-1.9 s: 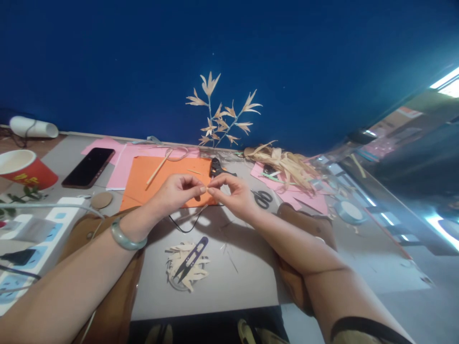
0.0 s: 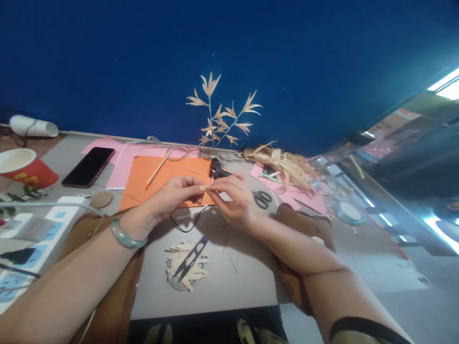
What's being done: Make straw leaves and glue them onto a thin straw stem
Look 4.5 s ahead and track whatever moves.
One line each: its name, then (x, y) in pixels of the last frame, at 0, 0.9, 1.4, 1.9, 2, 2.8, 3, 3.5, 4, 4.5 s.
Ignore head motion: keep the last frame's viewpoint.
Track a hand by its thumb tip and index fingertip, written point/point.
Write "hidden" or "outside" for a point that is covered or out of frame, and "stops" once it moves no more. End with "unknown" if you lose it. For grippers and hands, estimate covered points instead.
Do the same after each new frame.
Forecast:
left hand: (211, 187)/(206, 193) (209, 185)/(203, 193) (206, 182)/(200, 189) (211, 192)/(207, 190) (209, 194)/(206, 194) (203, 200)/(201, 201) (202, 199)/(201, 202) (206, 192)/(201, 201) stops
right hand: (209, 190)/(208, 191) (211, 189)/(214, 195) (216, 189)/(219, 192) (208, 195)/(211, 199) (208, 196)/(210, 200) (210, 198)/(211, 203) (209, 199)/(212, 204) (210, 196)/(211, 203) (206, 193)/(208, 191) (207, 190)/(209, 196)

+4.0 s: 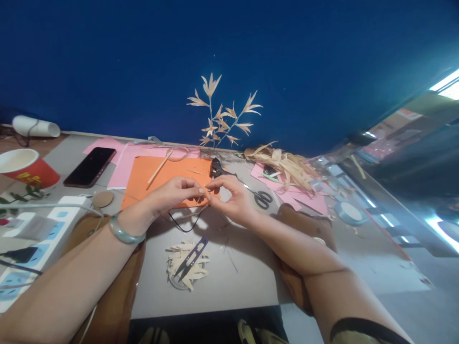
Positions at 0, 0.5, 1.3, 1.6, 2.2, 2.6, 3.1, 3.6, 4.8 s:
small straw leaf piece: (206, 192) (206, 191) (207, 190) (207, 191) (206, 190) (208, 189) (207, 192) (208, 189) (173, 184)
left hand: (209, 192)/(204, 198) (208, 190)/(203, 197) (205, 188)/(205, 193) (209, 192)/(205, 195) (210, 186)/(205, 193) (211, 188)/(205, 189) (212, 188)/(201, 183) (210, 189)/(204, 190) (173, 182)/(171, 186)

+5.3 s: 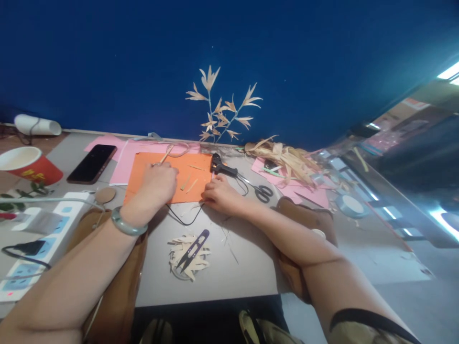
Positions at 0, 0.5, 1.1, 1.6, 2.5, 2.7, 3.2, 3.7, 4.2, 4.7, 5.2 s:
small straw leaf piece: hidden (203, 191) (206, 189) (209, 185) (205, 190) (208, 189) (207, 186) (207, 181) (204, 185) (205, 189) (207, 187)
left hand: (175, 179)/(175, 182) (204, 192)/(201, 197) (208, 191)/(197, 192) (209, 186)/(200, 195) (205, 194)/(195, 193) (211, 196)/(204, 188) (211, 190)/(205, 196) (207, 185)/(198, 189) (207, 182)/(205, 187) (212, 192)/(205, 192) (206, 190)/(206, 192)
right hand: (204, 200)/(208, 203) (206, 189)/(207, 192) (207, 182)/(211, 188) (210, 177)/(218, 188) (209, 182)/(209, 184) (207, 184)/(210, 189) (207, 181)/(215, 189) (214, 177)/(219, 182) (206, 188)/(203, 190) (206, 188)/(210, 190) (205, 185)/(209, 190)

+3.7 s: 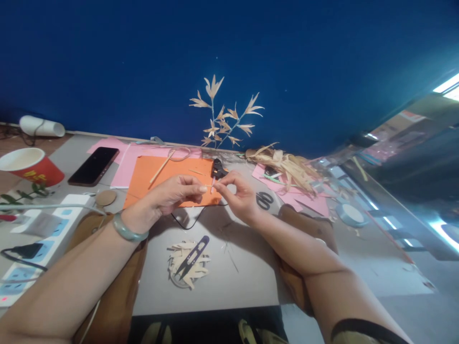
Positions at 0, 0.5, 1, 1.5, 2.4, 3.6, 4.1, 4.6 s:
left hand: (208, 191)/(200, 195) (208, 188)/(206, 192) (214, 198)/(206, 198) (207, 195)/(207, 198) (213, 189)/(207, 195) (209, 189)/(212, 190) (213, 189)/(207, 194) (213, 191)/(207, 196)
right hand: (216, 183)/(220, 188) (207, 194)/(204, 195) (207, 194)/(211, 196) (206, 191)/(211, 195) (211, 188)/(213, 187) (209, 191)/(210, 191) (212, 190)/(213, 192) (213, 192)/(212, 194)

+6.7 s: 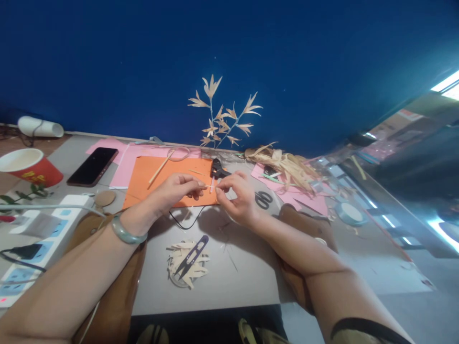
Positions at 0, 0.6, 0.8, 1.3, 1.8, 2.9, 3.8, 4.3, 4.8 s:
small straw leaf piece: (208, 187) (206, 190) (209, 192) (208, 191) (204, 188) (206, 193) (205, 187) (172, 185) hidden
left hand: (208, 185)/(206, 192) (210, 191)/(206, 195) (211, 192)/(205, 196) (205, 190)/(201, 195) (202, 187)/(198, 192) (209, 191)/(202, 197) (202, 187)/(197, 193) (169, 182)/(167, 186) (164, 187)/(163, 187)
right hand: (218, 189)/(218, 192) (209, 192)/(209, 191) (212, 191)/(213, 194) (213, 191)/(214, 195) (211, 191)/(214, 189) (208, 193)/(211, 195) (210, 188)/(211, 190) (191, 212)/(188, 210) (193, 210)/(193, 214)

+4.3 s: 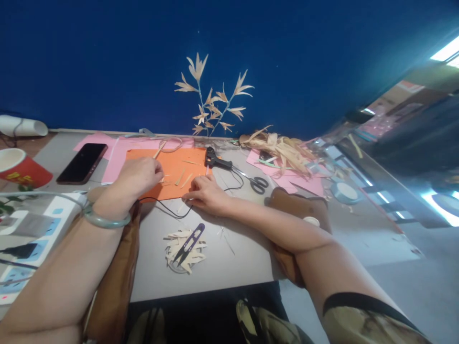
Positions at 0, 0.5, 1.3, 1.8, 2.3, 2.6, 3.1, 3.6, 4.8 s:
left hand: (161, 174)/(160, 178) (157, 179)/(157, 179) (196, 180)/(190, 187) (198, 179)/(191, 184) (200, 179)/(193, 188) (201, 179)/(192, 190) (198, 181)/(185, 187) (198, 174)/(192, 182) (199, 187)/(193, 189)
right hand: (187, 202)/(183, 200) (188, 200)/(190, 204) (197, 179)/(198, 181) (200, 174)/(203, 179) (204, 173)/(206, 177) (206, 172)/(208, 176) (206, 171)/(208, 176) (201, 184)/(195, 188) (196, 185)/(202, 189)

